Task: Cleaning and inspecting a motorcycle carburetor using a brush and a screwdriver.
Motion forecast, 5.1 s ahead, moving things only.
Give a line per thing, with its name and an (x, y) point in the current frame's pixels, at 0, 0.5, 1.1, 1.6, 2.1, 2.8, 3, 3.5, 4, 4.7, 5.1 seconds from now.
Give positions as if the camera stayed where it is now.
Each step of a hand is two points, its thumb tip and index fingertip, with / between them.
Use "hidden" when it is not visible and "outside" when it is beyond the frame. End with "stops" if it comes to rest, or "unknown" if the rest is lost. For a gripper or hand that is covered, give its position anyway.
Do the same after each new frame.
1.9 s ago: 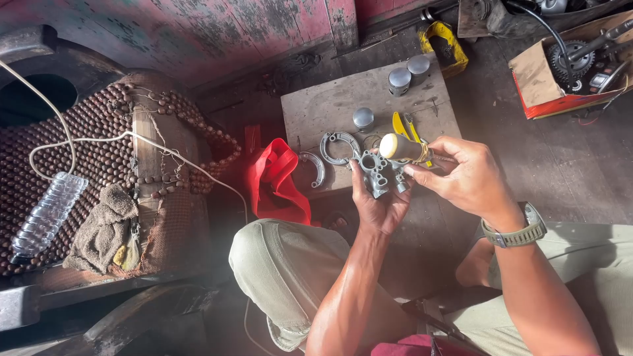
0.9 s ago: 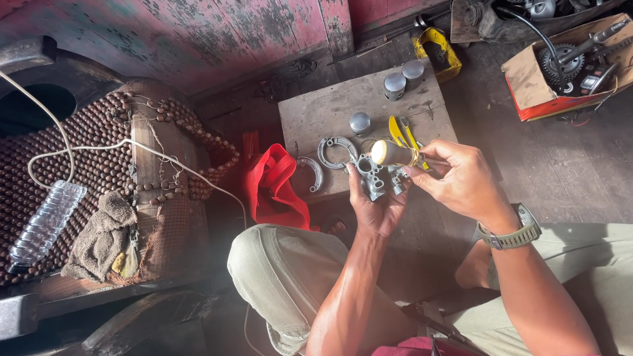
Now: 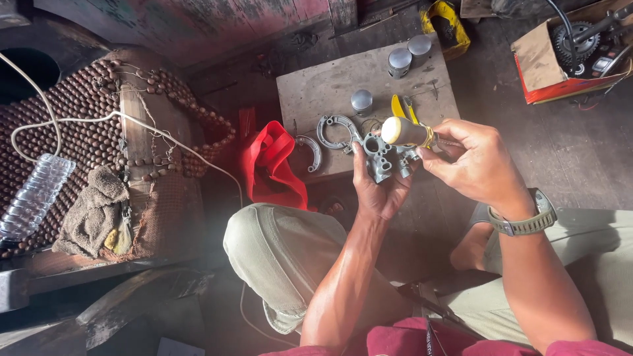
gray metal carburetor body: (387, 158) (400, 160) (409, 165) (408, 167) (410, 167) (382, 157) (377, 157) (378, 159) (383, 161) (401, 168) (402, 168)
yellow and black screwdriver: (415, 134) (464, 106) (460, 109) (456, 116) (451, 117) (424, 124) (414, 134) (411, 140) (411, 127) stops
small gray metal carburetor cover: hidden (417, 147) (430, 158) (428, 158) (429, 161) (398, 142) (398, 142) (399, 144) (400, 145) hidden hidden
left hand: (355, 142)/(382, 134) (365, 145)/(396, 138) (376, 148)/(407, 144) (374, 148)/(405, 141) (376, 150)/(407, 142) (349, 144)/(378, 134) (344, 143)/(372, 132) (346, 143)/(373, 133) (350, 144)/(378, 135) (381, 146)/(411, 142) (383, 147)/(410, 143)
right hand: (421, 151)/(424, 145) (454, 123)/(442, 108) (431, 129)/(436, 123) (430, 130)/(433, 122) (425, 134)/(420, 130) (412, 147)/(428, 137) (408, 145)/(421, 145) (407, 152)/(417, 148) (408, 149)/(421, 143) (413, 148)/(420, 148) (413, 152)/(422, 149)

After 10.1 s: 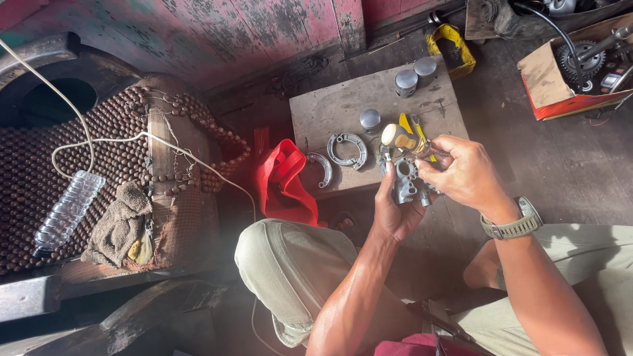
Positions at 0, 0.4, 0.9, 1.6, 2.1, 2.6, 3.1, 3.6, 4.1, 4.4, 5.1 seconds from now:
gray metal carburetor body: (407, 180) (406, 179) (395, 174) (386, 171) (388, 171) (383, 176) (386, 176) (381, 169) (369, 163) (372, 165) (379, 166)
yellow and black screwdriver: (415, 143) (415, 145) (415, 145) (414, 149) (408, 150) (401, 162) (399, 156) (412, 143) (449, 97) (443, 117) (451, 118)
small gray metal carburetor cover: hidden hidden hidden hidden hidden hidden hidden hidden (434, 105) (434, 128) (438, 135)
left hand: (389, 155)/(420, 153) (388, 155)/(421, 152) (372, 151)/(403, 147) (360, 155)/(390, 149) (359, 154)/(391, 148) (352, 151)/(385, 143) (355, 154)/(389, 145) (348, 155)/(378, 148) (335, 157)/(384, 138) (337, 156)/(369, 143) (337, 155)/(373, 125)
right hand: (419, 165)/(426, 163) (417, 163)/(426, 164) (416, 168)/(423, 161) (416, 169)/(423, 160) (413, 168)/(415, 159) (396, 176)/(406, 151) (398, 168)/(406, 145) (404, 154)/(414, 131) (443, 108)/(450, 111) (439, 128)/(446, 131) (447, 127)/(453, 129)

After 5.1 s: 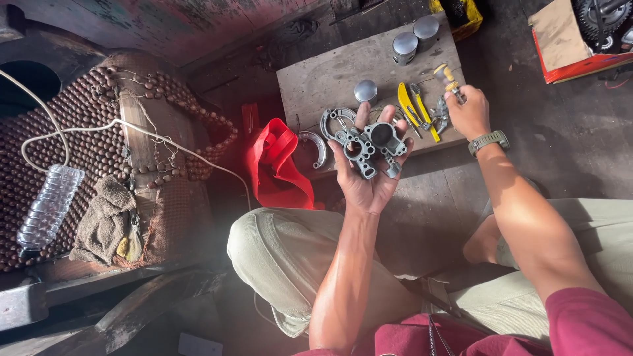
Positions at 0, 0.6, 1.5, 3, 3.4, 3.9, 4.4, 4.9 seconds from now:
yellow and black screwdriver: (452, 85) (493, 85) (418, 170) (424, 171) (403, 149) (401, 146) (398, 137) (388, 142)
left hand: (327, 139)/(366, 103) (331, 141)/(362, 106) (331, 144)/(352, 108) (344, 142)/(376, 120) (339, 143)/(366, 123) stops
right hand: (447, 95)/(454, 97) (484, 106)/(460, 90) (404, 173)/(402, 128) (397, 175)/(389, 160) (380, 157)/(389, 141) (379, 157)/(389, 148) (387, 151)/(390, 149) (389, 155)/(394, 143)

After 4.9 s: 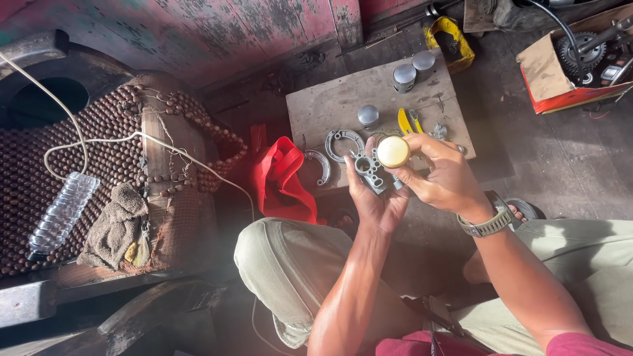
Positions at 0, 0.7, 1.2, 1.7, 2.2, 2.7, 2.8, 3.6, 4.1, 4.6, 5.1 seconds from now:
gray metal carburetor body: (374, 169) (389, 164) stops
yellow and black screwdriver: (392, 153) (420, 142) (419, 147) (422, 146) (417, 140) (419, 137) (420, 139) (421, 137) (420, 135) (419, 132) (404, 141)
left hand: (345, 155)/(372, 138) (355, 150)/(383, 133) (356, 149)/(385, 132) (356, 150)/(385, 133) (357, 152)/(385, 136) (358, 151)/(385, 135) (358, 152)/(386, 136) (359, 151)/(388, 135) (361, 151)/(389, 134) (358, 150)/(385, 134) (357, 147)/(390, 132)
right hand: (392, 165)/(397, 155) (402, 155)/(408, 150) (400, 158)/(410, 150) (400, 155)/(412, 147) (400, 157)/(409, 150) (405, 151)/(411, 154) (399, 160)/(411, 145) (408, 150)/(413, 146) (409, 151)/(411, 149) (402, 155)/(405, 147) (401, 159)/(412, 143)

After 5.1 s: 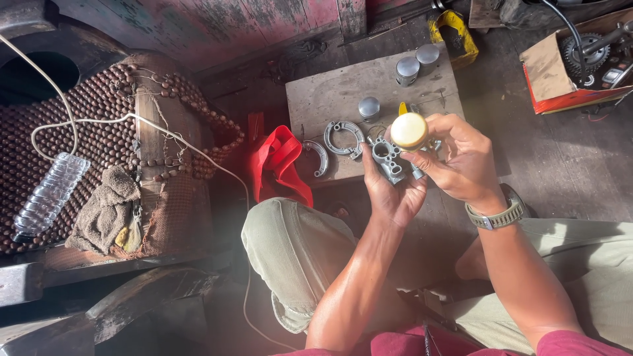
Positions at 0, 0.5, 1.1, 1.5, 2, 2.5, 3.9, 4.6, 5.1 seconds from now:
gray metal carburetor body: (393, 159) (392, 157) (393, 155) (387, 153) (387, 154) (383, 148) (364, 143) (369, 147) (375, 149)
yellow and black screwdriver: (408, 133) (421, 135) (426, 124) (432, 130) (421, 126) (481, 96) (443, 117) (416, 126) hidden
left hand: (359, 139)/(393, 124) (362, 144)/(390, 127) (359, 142)/(387, 125) (354, 144)/(381, 126) (353, 143)/(382, 126) (342, 141)/(371, 119) (329, 130)/(350, 116) (327, 132)/(364, 110) (336, 133)/(373, 109)
right hand: (405, 152)/(417, 136) (408, 151)/(415, 138) (404, 143)/(406, 138) (400, 145)/(400, 138) (403, 143)/(404, 136) (456, 117)/(440, 110) (431, 122)/(424, 120) (418, 141)/(420, 139) (408, 146)/(412, 140)

